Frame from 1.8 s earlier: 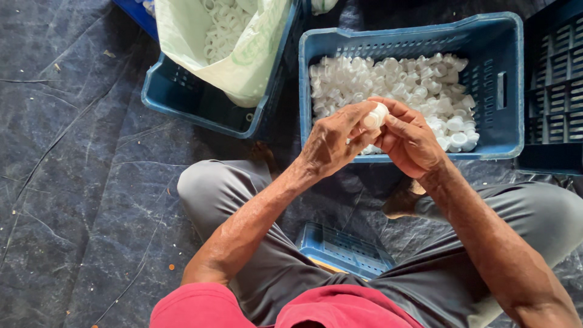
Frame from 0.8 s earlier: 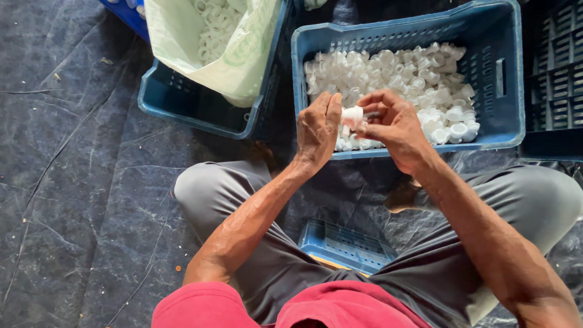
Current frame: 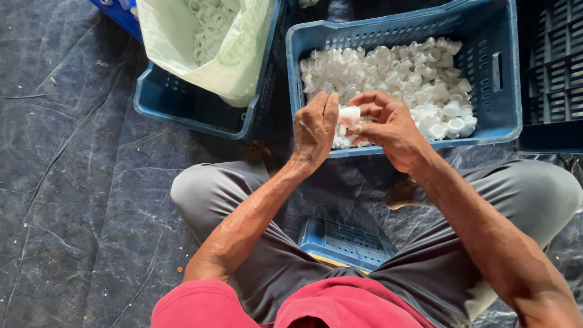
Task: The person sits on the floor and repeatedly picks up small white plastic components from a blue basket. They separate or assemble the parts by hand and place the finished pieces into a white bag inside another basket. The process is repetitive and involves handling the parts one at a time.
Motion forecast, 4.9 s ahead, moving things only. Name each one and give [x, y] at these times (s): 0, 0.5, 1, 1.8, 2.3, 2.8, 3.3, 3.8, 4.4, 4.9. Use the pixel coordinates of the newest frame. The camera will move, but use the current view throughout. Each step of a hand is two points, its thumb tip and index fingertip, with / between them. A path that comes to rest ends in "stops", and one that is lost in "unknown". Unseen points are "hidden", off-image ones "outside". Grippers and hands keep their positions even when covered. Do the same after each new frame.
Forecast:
white plastic ring: hidden [363, 111] [359, 108] [369, 112] [375, 115] [367, 107] hidden hidden hidden hidden
left hand: [335, 98]/[331, 108] [327, 94]/[326, 109] [324, 94]/[333, 111] [328, 95]/[333, 118] [328, 92]/[328, 115] [327, 89]/[323, 110] [336, 95]/[332, 109] [342, 97]/[336, 113] [335, 91]/[336, 113] [339, 97]/[335, 113]
right hand: [355, 117]/[351, 109] [357, 121]/[360, 100] [359, 120]/[355, 93] [353, 118]/[353, 108] [369, 111]/[362, 101] [357, 119]/[365, 93] [351, 123]/[354, 97] [376, 96]/[356, 123] [369, 109]/[368, 101] [374, 97]/[363, 112]

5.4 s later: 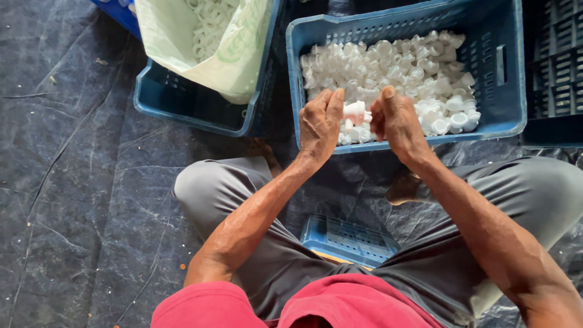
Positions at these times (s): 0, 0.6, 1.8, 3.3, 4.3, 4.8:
white plastic cap: [355, 113] [347, 118] [345, 129] hidden hidden hidden
white plastic cap: hidden hidden hidden hidden [388, 117] [373, 117]
left hand: [340, 92]/[335, 109] [333, 98]/[330, 113] [332, 107]/[332, 125] [273, 46]/[279, 43] [371, 126]/[385, 112] [404, 105]/[409, 97]
right hand: [378, 94]/[370, 115] [360, 113]/[356, 113] [350, 126]/[352, 119] [358, 90]/[363, 76] [397, 119]/[382, 119] [386, 118]/[377, 105]

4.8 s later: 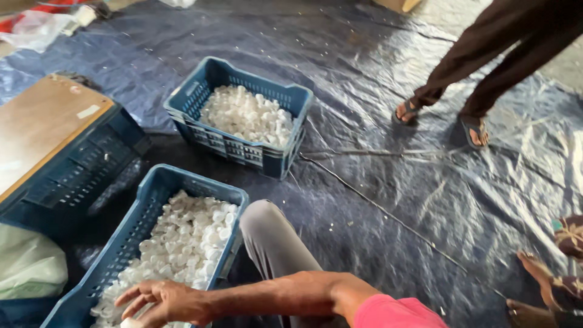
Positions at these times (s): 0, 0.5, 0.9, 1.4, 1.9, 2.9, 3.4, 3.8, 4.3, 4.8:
white plastic cap: [130, 323] outside outside outside outside outside hidden hidden hidden hidden
white plastic ring: hidden hidden hidden hidden [166, 303] hidden hidden [189, 308] [195, 302] [192, 304]
left hand: [148, 286]/[145, 278] outside outside outside outside outside outside/[138, 325] outside outside outside
right hand: [127, 319]/[123, 315] [165, 314]/outside [149, 317]/outside outside [165, 301]/[158, 304] [182, 271]/[183, 271] [156, 302]/[157, 298] [158, 305]/[156, 312] [155, 300]/[166, 306] [164, 303]/[164, 303]

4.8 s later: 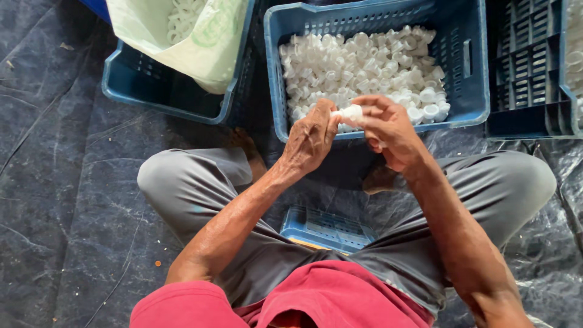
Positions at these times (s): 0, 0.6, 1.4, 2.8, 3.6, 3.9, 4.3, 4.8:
white plastic ring: [372, 140] [371, 140] [446, 96] [433, 143] [374, 142] [401, 116] [370, 122] [373, 135]
white plastic cap: [350, 115] [352, 121] [318, 103] [424, 105] [347, 99] [348, 97] [353, 104] [351, 102]
white plastic ring: hidden hidden [447, 83] hidden [368, 115] [405, 92] [368, 116] [368, 112]
left hand: [338, 117]/[333, 111] [339, 120]/[333, 117] [306, 97]/[313, 96] [431, 104]/[434, 78] [340, 80]/[334, 95] [340, 81]/[334, 91] [351, 91]/[339, 97] [349, 92]/[338, 94]
right hand: [367, 114]/[362, 113] [365, 101]/[350, 119] [443, 58]/[443, 68] [428, 101]/[426, 98] [359, 110]/[351, 95] [407, 79]/[389, 84] [375, 93]/[361, 108] [361, 111]/[350, 86]

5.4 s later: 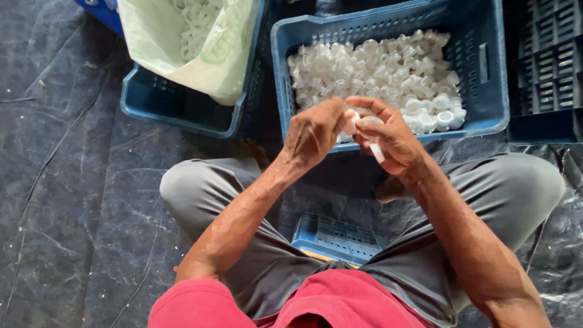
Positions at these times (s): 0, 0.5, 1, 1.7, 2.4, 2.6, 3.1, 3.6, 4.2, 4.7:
white plastic ring: [377, 152] [371, 155] [370, 154] [369, 153] [394, 123] [386, 119] hidden hidden hidden hidden
white plastic cap: [351, 121] [350, 129] [349, 130] [346, 129] [313, 89] [281, 68] [265, 58] [478, 70] hidden hidden
white plastic ring: [371, 122] [361, 138] [360, 138] [360, 131] [381, 90] [375, 100] hidden hidden hidden hidden
left hand: [350, 114]/[337, 115] [349, 121]/[338, 118] [348, 121]/[338, 116] [346, 113]/[331, 117] [300, 71]/[311, 94] [262, 64]/[279, 77] [255, 61]/[265, 63] [336, 122]/[328, 96] [315, 75]/[311, 67] [336, 86]/[333, 79]
right hand: [360, 123]/[351, 110] [355, 110]/[343, 123] [354, 111]/[342, 121] [361, 104]/[341, 120] [389, 86]/[374, 76] [388, 76]/[364, 78] outside [487, 64]/[480, 71] [398, 103]/[409, 91] [393, 104]/[395, 95]

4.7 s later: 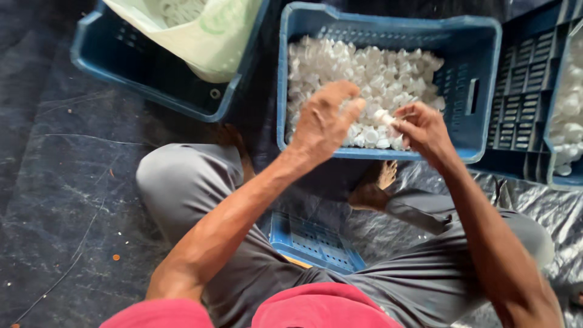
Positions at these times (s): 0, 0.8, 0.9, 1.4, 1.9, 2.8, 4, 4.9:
white plastic cap: [385, 119] [368, 145] [369, 147] [369, 158] [364, 154] [319, 127] [352, 182] [354, 180]
left hand: [362, 102]/[357, 93] [374, 128]/[357, 134] [374, 128]/[355, 136] [376, 137]/[355, 145] [364, 132]/[354, 133] [328, 95]/[329, 102] [375, 148]/[366, 143] [366, 142]/[358, 139]
right hand: [395, 125]/[397, 116] [382, 159]/[383, 139] [383, 149]/[375, 137] [382, 141]/[364, 143] [367, 160]/[369, 144] [428, 118]/[431, 108] [388, 149]/[379, 146] [383, 146]/[371, 143]

